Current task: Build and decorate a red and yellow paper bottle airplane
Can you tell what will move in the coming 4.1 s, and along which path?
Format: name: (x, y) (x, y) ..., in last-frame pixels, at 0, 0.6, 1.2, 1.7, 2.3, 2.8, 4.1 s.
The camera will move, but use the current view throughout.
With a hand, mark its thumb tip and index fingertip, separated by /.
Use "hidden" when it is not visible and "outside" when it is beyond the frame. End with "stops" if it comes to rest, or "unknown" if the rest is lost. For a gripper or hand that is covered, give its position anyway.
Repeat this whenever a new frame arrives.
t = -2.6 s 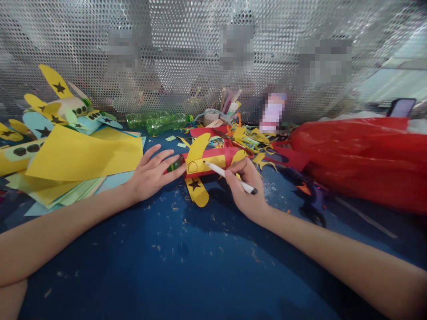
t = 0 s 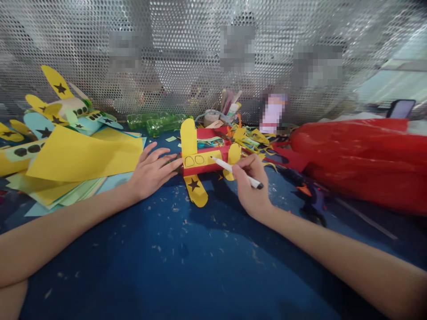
white marker with black end: (237, 172) (235, 172) (240, 174) (239, 171) (244, 166) (243, 166) (247, 166)
right hand: (233, 165)/(240, 171) (230, 165)/(237, 172) (235, 167)/(241, 172) (234, 164)/(241, 170) (241, 159)/(246, 165) (240, 160)/(247, 165) (244, 159)/(250, 165)

